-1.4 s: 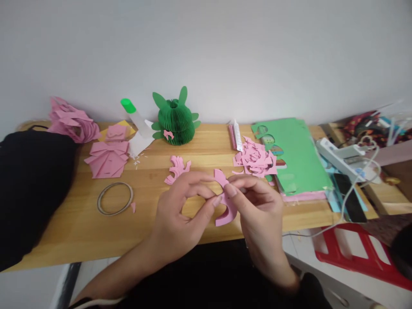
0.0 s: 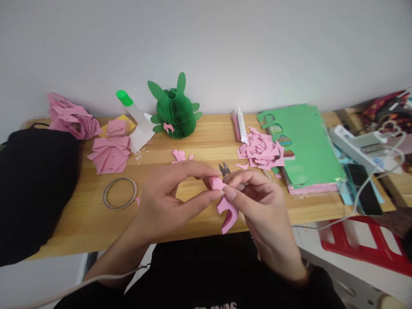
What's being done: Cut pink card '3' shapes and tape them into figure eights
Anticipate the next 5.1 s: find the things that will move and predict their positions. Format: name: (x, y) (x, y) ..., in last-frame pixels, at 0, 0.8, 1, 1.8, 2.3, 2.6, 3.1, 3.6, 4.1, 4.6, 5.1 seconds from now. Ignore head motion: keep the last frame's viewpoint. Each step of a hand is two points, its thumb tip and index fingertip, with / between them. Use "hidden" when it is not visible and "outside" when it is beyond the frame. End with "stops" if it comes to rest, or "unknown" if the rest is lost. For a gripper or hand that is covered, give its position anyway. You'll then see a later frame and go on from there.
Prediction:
pink card '3' shape: hidden hidden hidden (211, 190) (204, 174) (201, 174) (209, 176) (203, 177) (202, 181) stops
thin roll of tape: (120, 193) (120, 193) (120, 193) (120, 193) (120, 193) (120, 193) (120, 193) (118, 193) (118, 194) (112, 190) (156, 185)
blue-handled thread snips: (226, 172) (226, 172) (226, 172) (226, 172) (226, 172) (226, 172) (226, 172) (209, 168) (215, 179) (224, 190) (231, 193)
left hand: (220, 191)/(224, 177) (211, 177)/(218, 175) (212, 176)/(217, 174) (215, 169)/(216, 164) (208, 161)/(206, 152) (204, 158)/(205, 155) (160, 171)/(163, 170) (135, 198)/(132, 197) (126, 203)/(133, 200) (121, 199)/(124, 193) (166, 205)/(153, 169)
right hand: (221, 190)/(232, 191) (221, 186)/(230, 185) (218, 182)/(220, 178) (213, 175)/(216, 183) (210, 184)/(210, 188) (209, 183)/(209, 194) (222, 183)/(222, 177) (217, 182)/(214, 178) (228, 185)/(223, 178) (240, 193)/(237, 185) (244, 196)/(242, 195)

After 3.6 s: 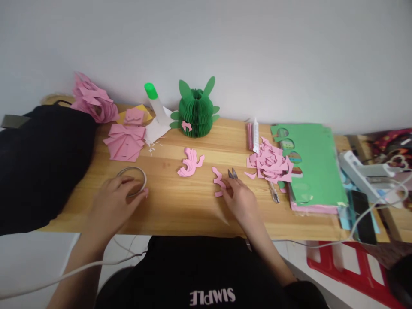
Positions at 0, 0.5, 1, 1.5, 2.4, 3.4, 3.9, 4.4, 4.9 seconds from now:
thin roll of tape: (130, 182) (130, 182) (127, 179) (181, 184) (227, 196) (234, 214) (233, 217) (156, 177) (123, 193)
blue-handled thread snips: (234, 178) (236, 183) (239, 191) (249, 193) (264, 180) (275, 200) (269, 200) (266, 189) (239, 187)
left hand: (145, 189)/(141, 187) (135, 192)/(141, 190) (133, 188)/(136, 183) (182, 203)/(174, 167) (223, 213)/(223, 179) (233, 235)/(234, 180) (231, 239)/(233, 185) (163, 192)/(165, 158) (168, 170)/(166, 169)
right hand: (224, 187)/(221, 182) (234, 192)/(230, 184) (244, 201)/(241, 192) (249, 205)/(247, 204) (268, 175)/(251, 186) (265, 195)/(253, 197) (262, 198)/(253, 195) (263, 188)/(260, 192) (243, 180)/(233, 183)

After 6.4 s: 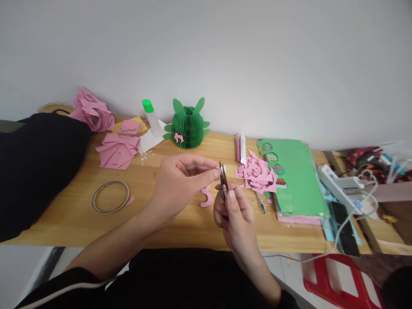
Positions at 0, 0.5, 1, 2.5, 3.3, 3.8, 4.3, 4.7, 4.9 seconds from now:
blue-handled thread snips: (224, 185) (224, 185) (224, 183) (231, 209) (232, 200) (235, 202) stops
small white piece of tape: (221, 170) (220, 170) (219, 169) hidden (203, 191) hidden hidden hidden hidden
left hand: (223, 172)/(218, 167) (220, 172)/(216, 167) (220, 173)/(215, 167) (207, 189)/(209, 194) (199, 191)/(198, 193) (211, 203)/(212, 204) (208, 206)/(202, 202) (204, 198)/(201, 201) (202, 197)/(201, 200)
right hand: (228, 189)/(218, 192) (230, 190)/(221, 194) (229, 189)/(221, 193) (224, 212)/(225, 210) (229, 198)/(232, 200) (215, 201)/(215, 204) (221, 202)/(222, 194) (219, 204)/(221, 191) (214, 205)/(216, 188)

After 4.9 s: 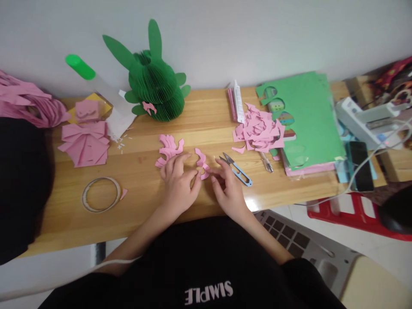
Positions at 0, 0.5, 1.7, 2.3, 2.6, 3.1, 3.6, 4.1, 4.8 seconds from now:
left hand: (198, 172)/(199, 175) (190, 171)/(199, 162) (197, 169)/(200, 163) (197, 170)/(201, 163) (196, 171)/(200, 164) (196, 169)/(200, 164) (194, 169)/(202, 163) (195, 175)/(198, 160) (200, 181)/(209, 166)
right hand: (214, 178)/(213, 160) (211, 172)/(210, 159) (204, 156)/(205, 163) (204, 156)/(205, 163) (203, 155)/(206, 161) (202, 155)/(207, 160) (209, 152)/(211, 156) (206, 152)/(206, 157) (210, 156)/(214, 160)

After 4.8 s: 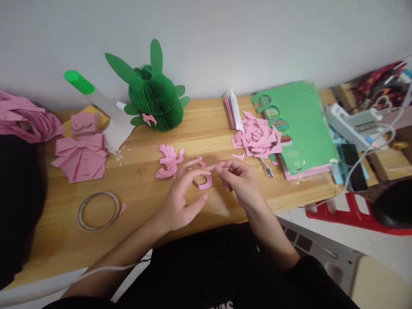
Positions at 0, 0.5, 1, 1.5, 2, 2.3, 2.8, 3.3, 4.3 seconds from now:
small white piece of tape: (213, 168) (216, 167) (210, 182) hidden hidden hidden hidden hidden hidden
left hand: (204, 192)/(212, 176) (203, 190)/(212, 180) (205, 199)/(211, 186) (206, 199)/(212, 187) (207, 197)/(212, 191) (206, 196)/(210, 185) (208, 198)/(206, 184) stops
right hand: (214, 167)/(217, 170) (216, 169)/(219, 173) (208, 185)/(213, 185) (207, 181)/(211, 184) (208, 181)/(213, 185) (207, 181)/(213, 185) (209, 182)/(213, 184) (210, 181)/(213, 184) (210, 181)/(218, 185)

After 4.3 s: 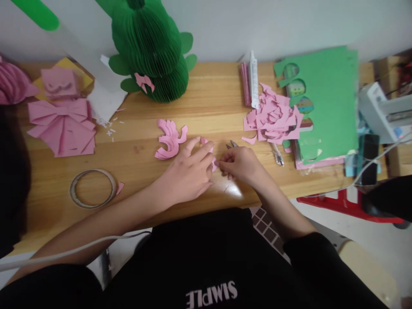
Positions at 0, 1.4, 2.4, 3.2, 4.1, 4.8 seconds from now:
pink card '3' shape: (210, 154) (233, 124) hidden hidden hidden hidden
left hand: (212, 180)/(211, 165) (198, 158)/(196, 182) unknown
right hand: (215, 165)/(223, 170) (242, 105)/(234, 107) unknown

